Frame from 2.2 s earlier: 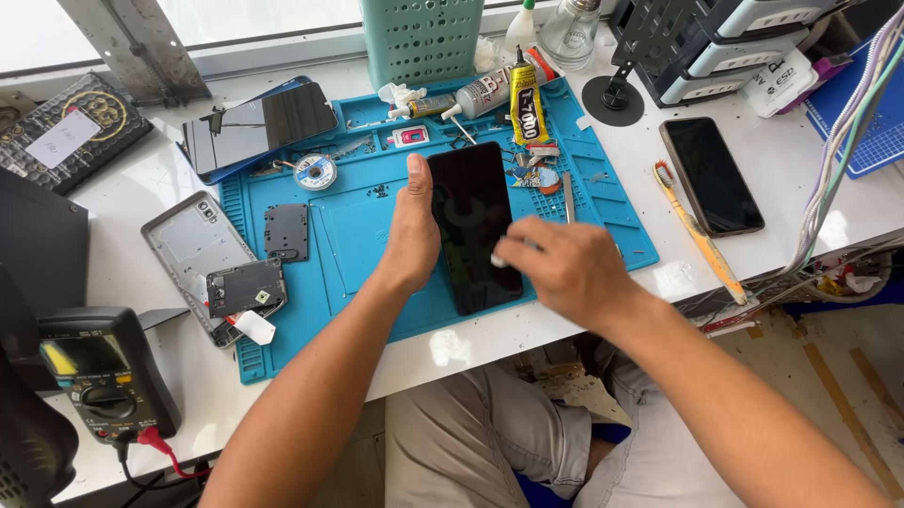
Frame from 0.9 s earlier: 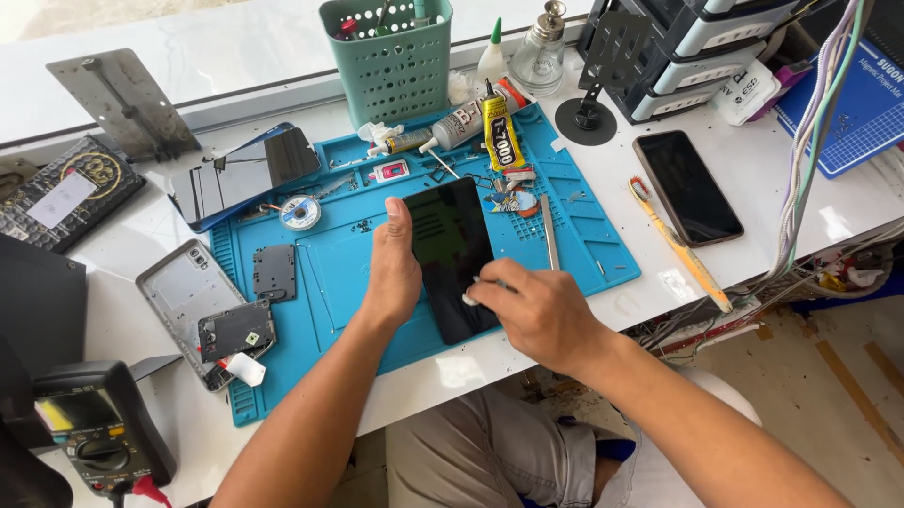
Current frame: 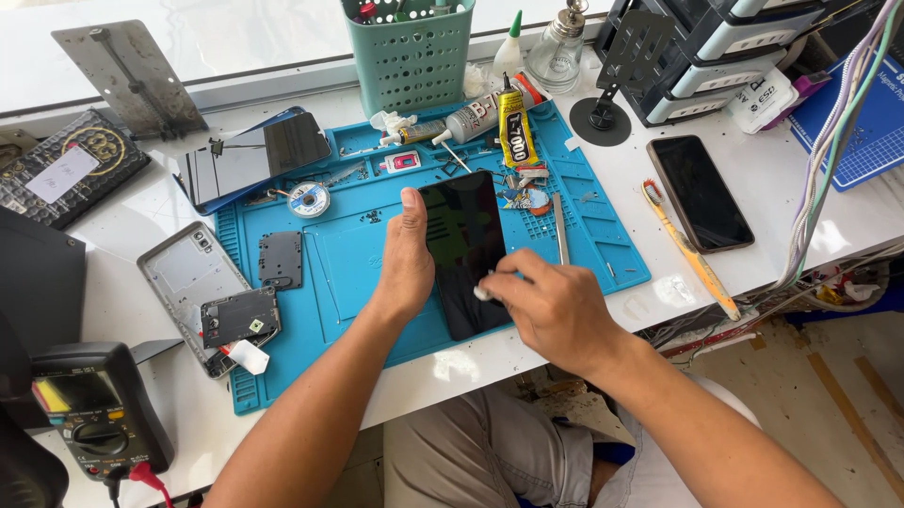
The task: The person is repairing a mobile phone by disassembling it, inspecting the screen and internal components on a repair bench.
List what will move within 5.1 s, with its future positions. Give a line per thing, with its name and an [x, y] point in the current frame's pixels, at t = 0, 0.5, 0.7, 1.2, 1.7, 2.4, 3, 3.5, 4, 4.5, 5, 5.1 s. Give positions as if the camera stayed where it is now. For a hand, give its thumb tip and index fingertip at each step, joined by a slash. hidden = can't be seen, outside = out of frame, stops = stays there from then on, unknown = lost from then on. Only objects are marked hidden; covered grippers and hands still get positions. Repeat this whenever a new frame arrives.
black smartphone with exposed battery: [468, 255] [468, 255] [469, 255] [468, 254] [455, 253] [459, 254] [437, 255] [439, 260] [433, 229] [463, 275] [468, 281] [468, 282]
small white tissue wad: [483, 292] [489, 329] [488, 298] [492, 296] [602, 225] [600, 218] stops
black motherboard cover with square sticker: [239, 317] [239, 317] [239, 317] [239, 317] [239, 317] [239, 317] [239, 317] [221, 317] [287, 277] [481, 224] stops
left hand: [399, 200]/[438, 254] [396, 201]/[436, 253] [401, 204]/[440, 255] [404, 203]/[451, 243] [405, 173]/[445, 200] [413, 194]/[465, 215] [417, 191]/[451, 198] [404, 185]/[467, 187] [384, 180]/[453, 186] [425, 193]/[502, 209] [444, 203]/[513, 224] [451, 208]/[514, 222]
right hand: [502, 282]/[492, 292] [505, 320]/[497, 328] [506, 288]/[494, 297] [507, 291]/[495, 294] [607, 236]/[604, 214] [477, 315]/[475, 263] [342, 354]/[331, 332] [274, 325]/[237, 289] [344, 272]/[304, 254] [510, 212]/[495, 194] [506, 215]/[496, 196] [504, 217]/[496, 199]

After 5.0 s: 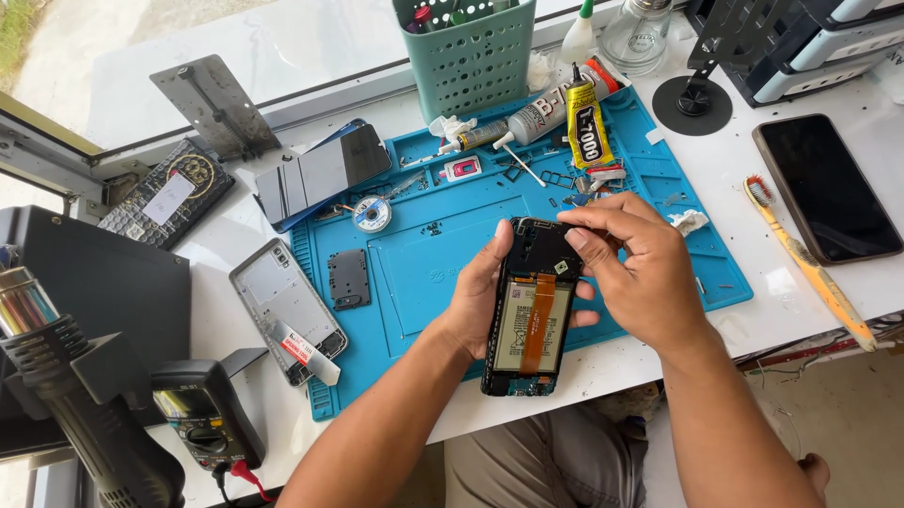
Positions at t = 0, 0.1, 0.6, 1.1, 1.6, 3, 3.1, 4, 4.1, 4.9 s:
black smartphone with exposed battery: [531, 306] [531, 307] [534, 312] [539, 315] [545, 317] [578, 327] [576, 328] [580, 311] [577, 310] [577, 272]
black motherboard cover with square sticker: [545, 250] [545, 251] [548, 255] [554, 255] [554, 252] [588, 256] [586, 257] [589, 247] [586, 244] [566, 217]
left hand: [505, 223]/[582, 244] [513, 230]/[583, 240] [524, 231]/[590, 257] [540, 221]/[594, 253] [527, 223]/[546, 259] [554, 257]/[572, 273] [553, 255]/[573, 272] [554, 263]/[564, 220] [552, 259]/[560, 226] [545, 237]/[543, 209]
right hand: [574, 234]/[563, 212] [572, 236]/[563, 215] [570, 237]/[571, 210] [590, 240]/[571, 243] [592, 234]/[573, 238] [628, 236]/[615, 258] [626, 236]/[614, 257] [631, 227]/[626, 251] [628, 228]/[618, 246] [333, 359]/[310, 352]

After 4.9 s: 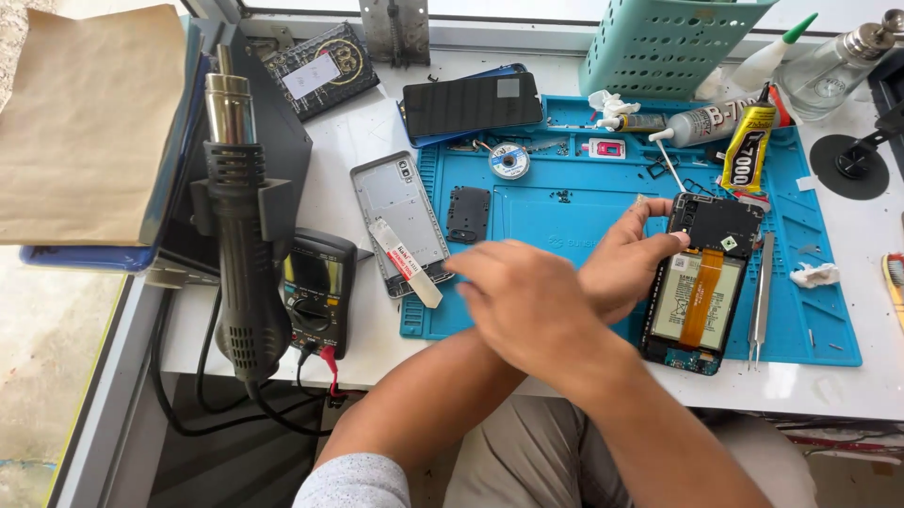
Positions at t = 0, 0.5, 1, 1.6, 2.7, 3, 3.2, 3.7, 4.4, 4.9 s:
black smartphone with exposed battery: [702, 282] [702, 285] [702, 290] [683, 270] [688, 274] [687, 274] [691, 273] stops
black motherboard cover with square sticker: [718, 226] [723, 229] [724, 233] [696, 212] [699, 215] [699, 215] [703, 216] [705, 217] stops
narrow black speaker module: [420, 278] [421, 284] [419, 281] [778, 348] [684, 344] stops
left hand: [684, 239]/[686, 212] [690, 239]/[694, 212] [688, 243]/[692, 216] [667, 220]/[669, 216] [671, 225]/[676, 220] [671, 225]/[675, 220] [671, 229]/[686, 221] [674, 229]/[689, 222] stops
right hand: [472, 280]/[449, 266] [446, 285]/[430, 265] [438, 286]/[431, 274] [773, 380]/[772, 337] [695, 351]/[695, 333] [695, 348]/[690, 341] [691, 343]/[688, 334] [672, 341]/[689, 336] [660, 340]/[721, 329] [663, 340]/[725, 330]

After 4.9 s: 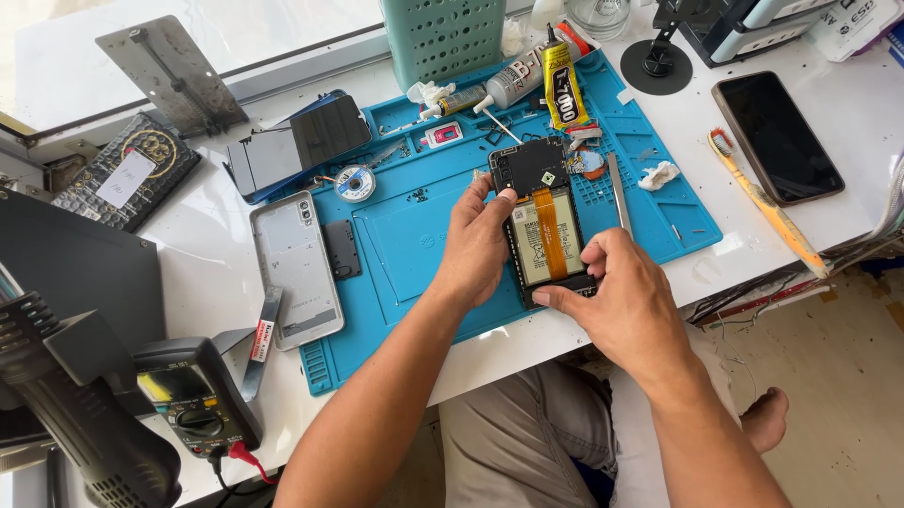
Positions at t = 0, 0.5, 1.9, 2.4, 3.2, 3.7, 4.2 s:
black smartphone with exposed battery: [542, 222] [541, 221] [606, 176] [606, 177] [536, 213] [486, 190] [483, 192]
black motherboard cover with square sticker: [530, 167] [527, 166] [608, 109] [609, 107] [516, 146] [459, 135] [452, 134]
narrow black speaker module: [561, 289] [557, 290] [602, 259] [604, 263] [552, 293] [524, 250] [512, 253]
left hand: [508, 189]/[522, 171] [505, 191]/[518, 173] [571, 257]/[574, 236] [558, 217]/[579, 229] [479, 181]/[570, 174] [440, 151]/[517, 156] [432, 153]/[510, 142]
right hand: [539, 292]/[590, 260] [538, 291]/[602, 261] [616, 249]/[613, 241] [640, 258]/[617, 238] [583, 283]/[565, 287] [415, 325]/[400, 322] [319, 322]/[317, 331]

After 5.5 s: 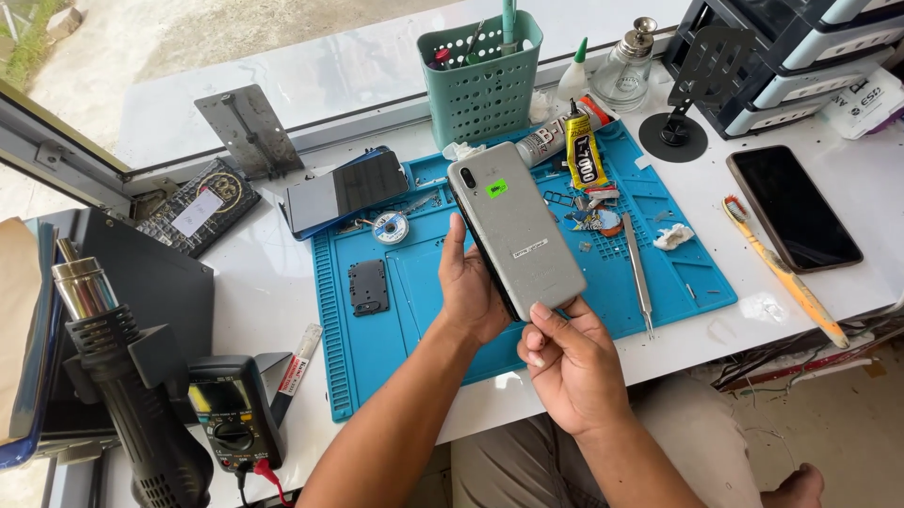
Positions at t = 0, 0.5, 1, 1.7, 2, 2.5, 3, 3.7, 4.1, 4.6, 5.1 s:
black smartphone with exposed battery: [500, 275] [513, 243] [516, 241] [509, 243] [512, 243] [522, 247] [517, 254] [531, 257] [531, 261] [551, 286] [555, 282]
grey phone back cover: [517, 231] [515, 239] [519, 238] [511, 241] [513, 242] [523, 246] [518, 253] [530, 257] [530, 261] [551, 286] [555, 282]
left hand: [453, 217]/[528, 213] [484, 219]/[528, 203] [480, 225]/[512, 213] [486, 220]/[529, 203] [486, 221]/[531, 205] [495, 226]/[540, 210] [500, 225]/[499, 216] [524, 232]/[525, 224] [531, 235]/[519, 226] [566, 249]/[541, 252] [571, 252]/[541, 250]
right hand: [537, 310]/[538, 278] [539, 316]/[540, 301] [562, 327]/[539, 315] [543, 313]/[538, 332] [536, 317]/[518, 319] [533, 320]/[517, 314] [524, 328]/[508, 321] [568, 324]/[568, 360] [559, 335]/[558, 366] [577, 300]/[581, 348] [602, 242]/[571, 269]

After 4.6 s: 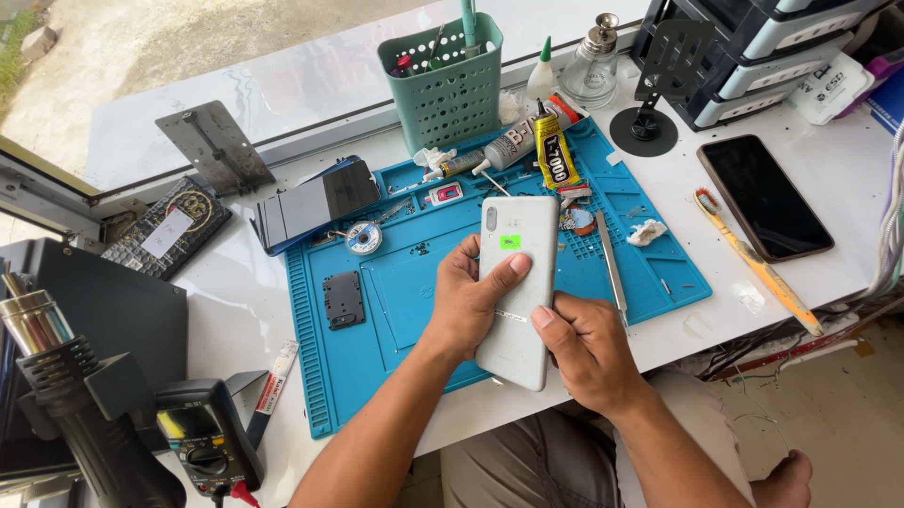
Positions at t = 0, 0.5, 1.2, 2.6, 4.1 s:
black smartphone with exposed battery: [517, 291] [520, 287] [534, 283] [536, 284] [592, 267]
grey phone back cover: [517, 291] [520, 287] [534, 283] [536, 284] [594, 269]
left hand: [528, 253]/[507, 256] [534, 256]/[506, 254] [553, 273]/[517, 268] [531, 230]/[535, 242] [572, 296]/[575, 267]
right hand: [542, 304]/[550, 352] [561, 245]/[536, 272] [588, 225]/[563, 249] [583, 243]/[546, 241] [642, 236]/[630, 226]

